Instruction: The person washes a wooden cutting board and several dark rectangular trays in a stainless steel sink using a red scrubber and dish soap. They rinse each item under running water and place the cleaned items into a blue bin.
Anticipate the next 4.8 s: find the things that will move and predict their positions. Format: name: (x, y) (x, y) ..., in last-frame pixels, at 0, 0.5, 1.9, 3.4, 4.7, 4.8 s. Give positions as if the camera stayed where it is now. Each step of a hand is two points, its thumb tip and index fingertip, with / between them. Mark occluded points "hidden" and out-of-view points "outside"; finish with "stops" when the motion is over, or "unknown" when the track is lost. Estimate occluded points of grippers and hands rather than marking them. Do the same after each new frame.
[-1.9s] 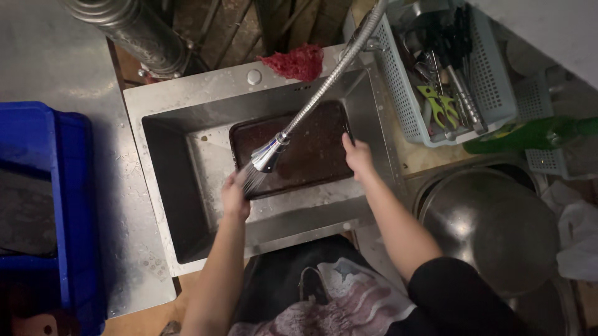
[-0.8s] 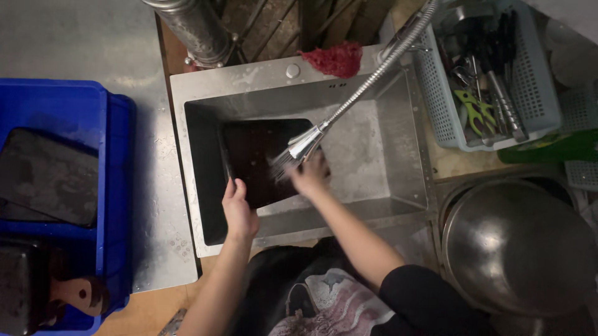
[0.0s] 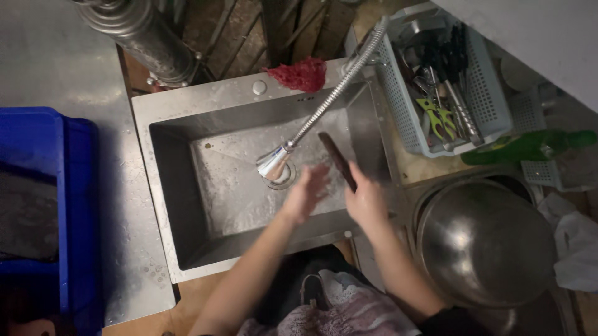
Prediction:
dark brown rectangular tray: (338, 161) (289, 177) (341, 168) (344, 170) (229, 199) (230, 197)
left hand: (306, 167)/(323, 163) (256, 171)/(264, 172) (276, 160)/(295, 161) (289, 165)/(300, 169) (210, 195)/(217, 190) (207, 197)/(214, 191)
right hand: (348, 188)/(351, 162) (258, 204)/(261, 173) (329, 196)/(324, 171) (329, 184)/(320, 165) (422, 13)/outside (409, 26)/(379, 21)

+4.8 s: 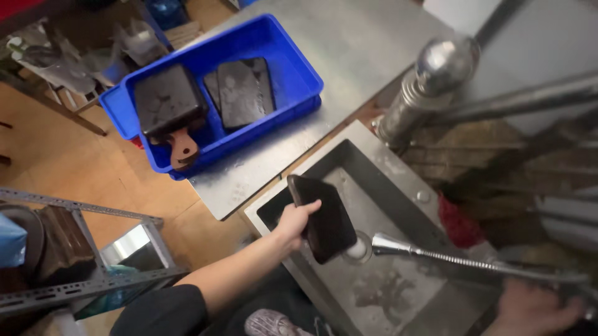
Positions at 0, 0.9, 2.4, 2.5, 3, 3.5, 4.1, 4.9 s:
dark brown rectangular tray: (324, 218) (291, 157) (263, 132) (261, 123) (297, 100) (287, 88) (303, 116) (280, 85)
black rectangular tray: (245, 92) (245, 92) (255, 93) (254, 85) (259, 32) (250, 16) (259, 46) (239, 22)
left hand: (318, 202)/(321, 204) (258, 199)/(273, 201) (245, 87)/(250, 83) (244, 75)/(251, 72) (250, 31)/(249, 25) (238, 27)/(233, 20) (247, 46)/(243, 45) (224, 95)/(231, 89)
right hand: (582, 305)/(556, 270) (318, 214)/(312, 195) (292, 184)/(308, 189) (292, 180)/(307, 186) (338, 135)/(355, 133) (318, 130)/(336, 126) (341, 144)/(356, 147) (234, 161)/(263, 161)

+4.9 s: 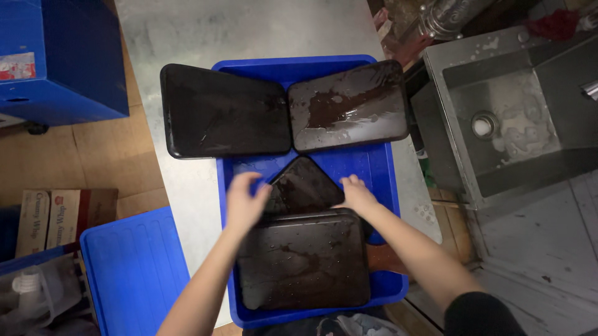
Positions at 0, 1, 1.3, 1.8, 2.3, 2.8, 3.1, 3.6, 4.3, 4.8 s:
wet dark rectangular tray: (304, 189) (312, 190) (314, 189) (383, 126) (422, 163) (429, 184) (411, 185) (389, 185) (383, 184) (370, 175)
dark rectangular tray: (303, 261) (303, 261) (303, 261) (303, 261) (303, 261) (303, 261) (300, 257) (251, 215) (244, 180) (246, 180)
left hand: (267, 189)/(256, 177) (295, 211)/(274, 182) (296, 198)/(278, 174) (279, 193)/(269, 182) (326, 251)/(323, 212) (329, 258)/(353, 215) (324, 256)/(347, 241) (216, 239)/(189, 232) (212, 186)/(204, 185) (214, 182)/(204, 176)
right hand: (333, 209)/(341, 179) (315, 194)/(327, 179) (323, 188)/(323, 179) (418, 112)/(429, 99) (460, 197)/(490, 184) (442, 205)/(471, 196) (429, 201)/(451, 187) (424, 192)/(425, 184) (428, 197)/(427, 189) (417, 185)/(422, 177)

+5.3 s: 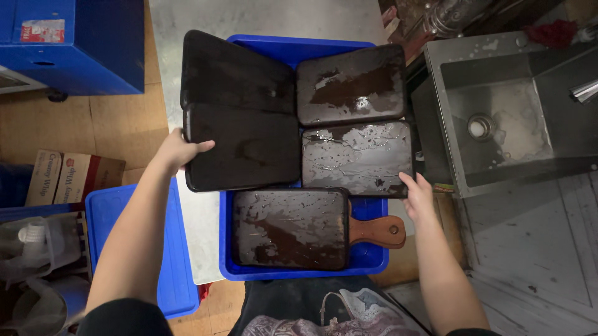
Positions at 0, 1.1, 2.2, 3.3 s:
dark rectangular tray: (243, 147) (248, 168) (244, 166) (241, 145)
wooden cutting board with handle: (376, 231) (376, 231) (376, 231) (386, 241)
left hand: (212, 147)/(197, 135) (206, 152)/(208, 154) (192, 161)/(190, 153) (194, 134)/(185, 135)
right hand: (402, 174)/(405, 169) (407, 182)/(409, 175) (354, 257)/(361, 218) (451, 263)/(444, 234)

